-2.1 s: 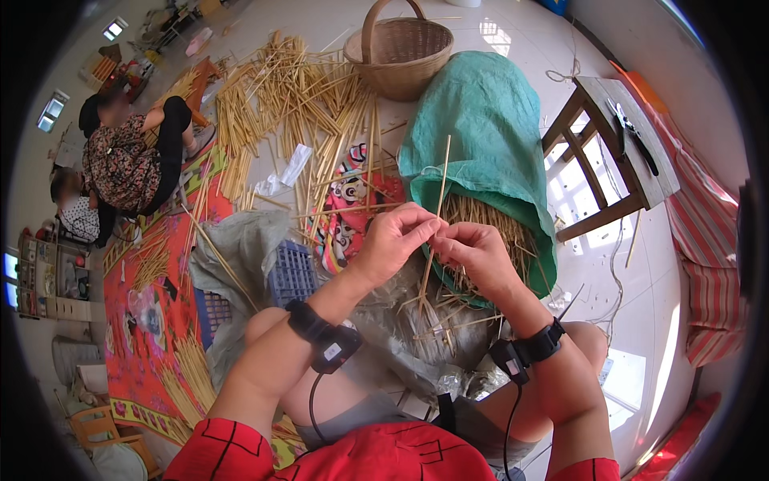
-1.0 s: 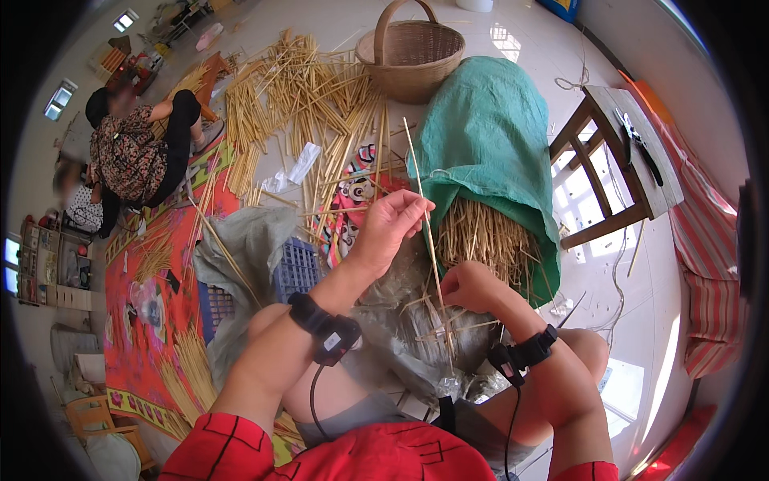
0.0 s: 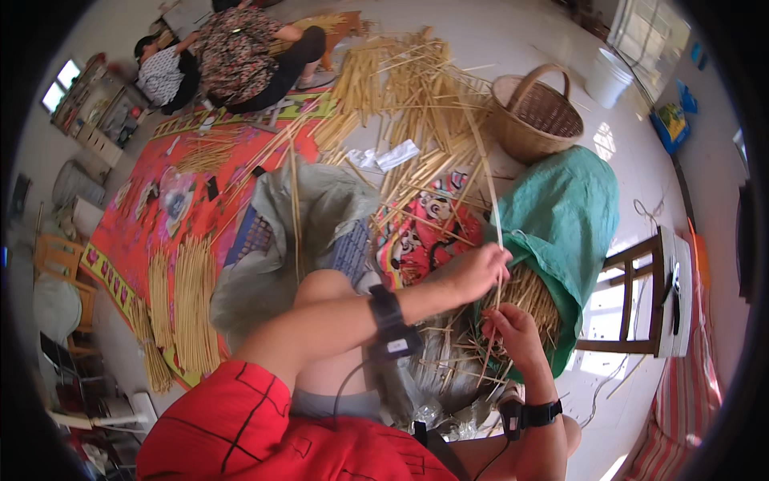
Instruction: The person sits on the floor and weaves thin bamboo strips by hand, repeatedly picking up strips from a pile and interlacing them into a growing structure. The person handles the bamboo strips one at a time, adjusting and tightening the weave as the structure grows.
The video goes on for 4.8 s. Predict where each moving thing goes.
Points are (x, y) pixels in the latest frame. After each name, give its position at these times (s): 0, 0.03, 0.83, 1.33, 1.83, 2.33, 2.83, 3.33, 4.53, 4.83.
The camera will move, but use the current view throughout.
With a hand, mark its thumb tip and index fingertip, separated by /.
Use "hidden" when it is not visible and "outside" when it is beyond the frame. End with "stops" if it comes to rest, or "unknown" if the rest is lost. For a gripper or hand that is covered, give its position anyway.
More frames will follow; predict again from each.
thin pale straw strip: (496, 222) (539, 203) (240, 194) (278, 240) hidden hidden hidden hidden hidden hidden
long straw stalk with dry leaf: hidden hidden hidden hidden hidden hidden hidden hidden (484, 388) (508, 393)
left hand: (511, 244)/(509, 255) (521, 249)/(518, 261) (262, 211)/(266, 216) (285, 259)/(283, 257) (328, 170)/(334, 175) (498, 308)/(496, 306) (520, 247)/(523, 250) (516, 232)/(518, 233) (502, 355)/(500, 366) (521, 361)/(520, 373)
right hand: (497, 310)/(488, 313) (500, 304)/(492, 308) (491, 339)/(490, 334) (494, 338)/(494, 333) (487, 348)/(493, 351) (498, 344)/(500, 345) (492, 306)/(493, 309) (486, 315)/(491, 316) (539, 341)/(522, 373) (550, 317)/(538, 337)

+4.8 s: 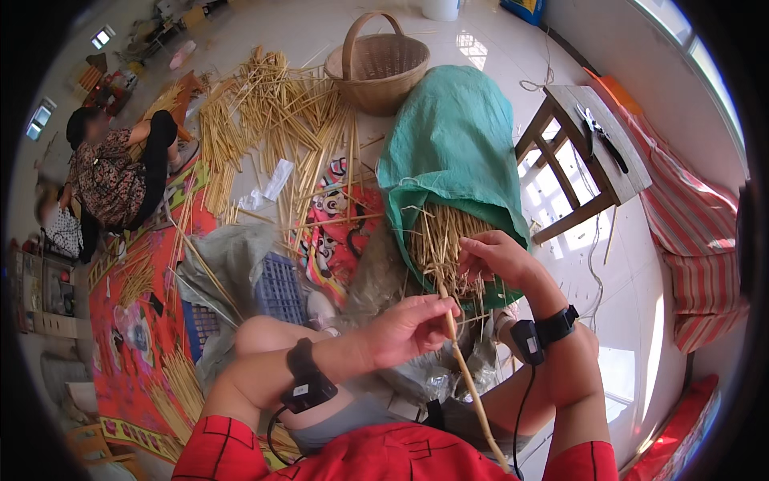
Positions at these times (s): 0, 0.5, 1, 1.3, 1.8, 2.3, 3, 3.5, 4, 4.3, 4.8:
long straw stalk with dry leaf: (454, 339) (497, 326) (342, 309) (354, 279) (268, 170) (431, 183) (429, 171) (426, 201) (415, 216) (423, 216) (432, 186)
bundle of dry straw stalks: (447, 243) (447, 243) (447, 243) (447, 243) (447, 243) (447, 243) (447, 243) (447, 243) (453, 246) (455, 240) (470, 199)
left hand: (446, 302)/(454, 314) (477, 289)/(486, 308) (367, 249)/(381, 268) (377, 252)/(388, 261) (262, 245)/(279, 248) (432, 220)/(425, 211) (427, 189)/(414, 191) (410, 223)/(408, 210) (396, 259)/(389, 235) (410, 267)/(393, 237) (424, 245)/(405, 216)
right hand: (464, 238)/(465, 263) (467, 231)/(465, 250) (466, 250)/(472, 250) (487, 265)/(490, 260) (489, 237)/(491, 225) (494, 218)/(493, 213) (495, 205)/(493, 193) (462, 259)/(491, 242) (448, 281)/(479, 269) (461, 264)/(471, 257) (497, 214)/(496, 210)

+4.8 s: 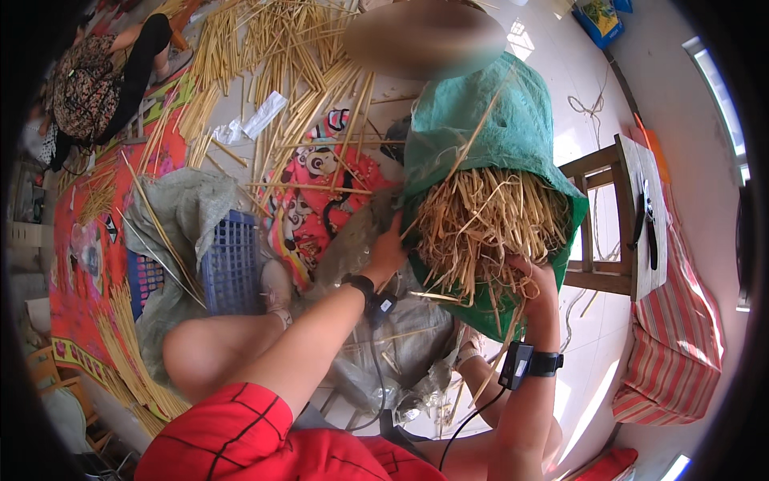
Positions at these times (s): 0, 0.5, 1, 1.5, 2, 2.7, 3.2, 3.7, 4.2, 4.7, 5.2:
long straw stalk with dry leaf: (442, 183) (417, 185) (427, 171) (349, 204) (528, 198) (516, 167) (440, 204) (437, 130) (442, 146) (461, 292) (508, 271)
green woven sack: (483, 130) (485, 119) (492, 130) (502, 137) (540, 141) (524, 147) (504, 146) (496, 137) (518, 154) (513, 179) (513, 179)
bundle of dry straw stalks: (487, 226) (486, 205) (472, 232) (459, 240) (461, 254) (441, 261) (447, 266) (458, 252) (455, 263) (484, 327) (484, 327)
left hand: (411, 247)/(400, 207) (437, 286)/(428, 266) (415, 244)/(413, 223) (367, 195)/(369, 190) (513, 206)/(511, 183) (507, 175)/(504, 161) (423, 210)/(428, 182) (407, 145)/(418, 135) (410, 174)/(411, 156) (406, 342)/(427, 346) (417, 339)/(421, 353)
right hand: (512, 258)/(511, 249) (508, 235)/(503, 231) (491, 282)/(490, 279) (478, 281)/(482, 279) (467, 280)/(483, 272) (443, 315)/(464, 302) (468, 281)/(496, 266) (473, 263)/(492, 226) (464, 276)/(480, 243) (452, 329)/(435, 316) (511, 263)/(498, 277)

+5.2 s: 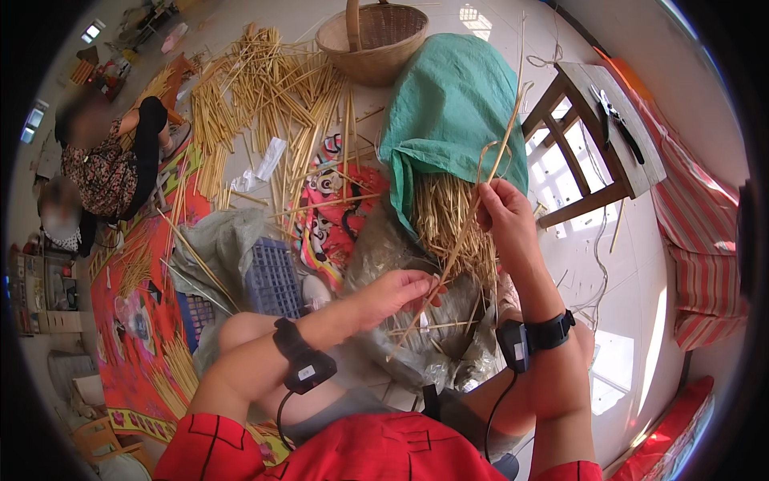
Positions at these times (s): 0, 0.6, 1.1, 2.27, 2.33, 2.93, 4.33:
long straw stalk with dry leaf: (483, 192) (438, 205) (456, 189) (472, 179) (478, 177) (451, 178) (441, 170)
left hand: (430, 274)/(441, 291) (418, 278)/(423, 284) (421, 288)/(424, 295) (416, 276)/(421, 284) (417, 280)/(422, 287) (410, 275)/(416, 280) (408, 273)/(410, 276)
right hand: (482, 184)/(477, 201) (433, 215)/(426, 230) (446, 206)/(437, 221) (459, 194)/(448, 207) (464, 191)/(453, 204) (424, 228)/(430, 239) (419, 233)/(422, 237)

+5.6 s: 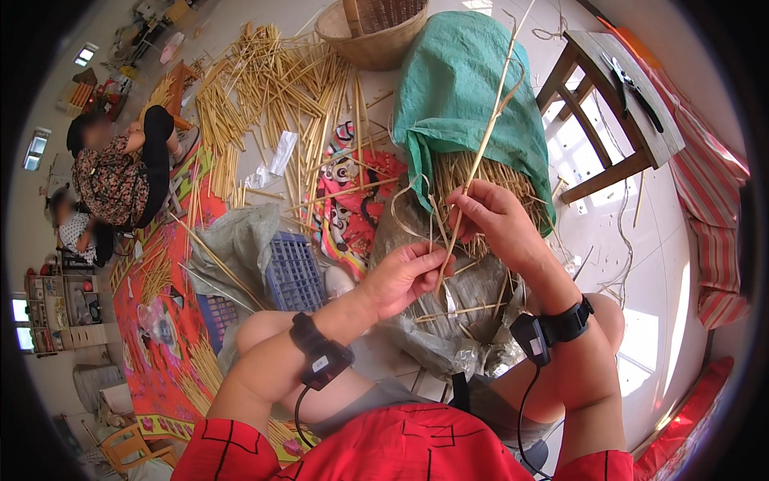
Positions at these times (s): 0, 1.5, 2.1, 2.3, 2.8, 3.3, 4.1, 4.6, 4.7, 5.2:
long straw stalk with dry leaf: (481, 150) (458, 147) (449, 151) (454, 157) (460, 150) (457, 147) (474, 144) (478, 144) (469, 146) (461, 143)
left hand: (441, 252)/(448, 257) (426, 231)/(423, 226) (431, 242)/(432, 239) (431, 243)/(435, 242) (435, 242)/(436, 238) (435, 242)/(431, 241) (431, 238)/(437, 238) (435, 242)/(444, 245) stops
right hand: (461, 194)/(453, 205) (436, 233)/(437, 232) (440, 222)/(437, 229) (442, 222)/(438, 234) (442, 224)/(441, 230) (439, 234)/(440, 235) (440, 231)/(441, 232) (442, 238)/(439, 234) stops

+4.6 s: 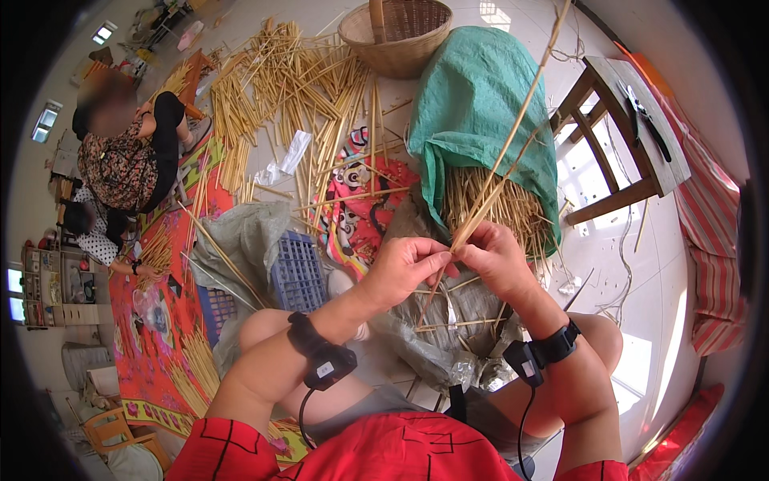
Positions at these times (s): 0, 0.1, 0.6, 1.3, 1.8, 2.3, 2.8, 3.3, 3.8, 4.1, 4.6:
long straw stalk with dry leaf: (497, 162) (488, 164) (481, 160) (506, 165) (490, 174) (475, 179) (468, 190) (438, 190) (404, 183) (387, 174) (377, 169)
left hand: (448, 254)/(456, 257) (447, 253)/(456, 256) (449, 256)/(457, 262) (451, 267)/(454, 271) (451, 253)/(453, 251) (453, 255)/(453, 258) (451, 253)/(450, 254) (438, 231)/(437, 230) (421, 216)/(424, 220) (416, 214)/(424, 219) (413, 209)/(418, 212)
right hand: (456, 251)/(453, 246) (457, 250)/(454, 245) (458, 248)/(453, 249) (493, 205)/(485, 209) (458, 237)/(451, 233) (465, 230)/(461, 233) (460, 235)/(458, 239) (444, 256)/(445, 253) (444, 246)/(446, 249) stops

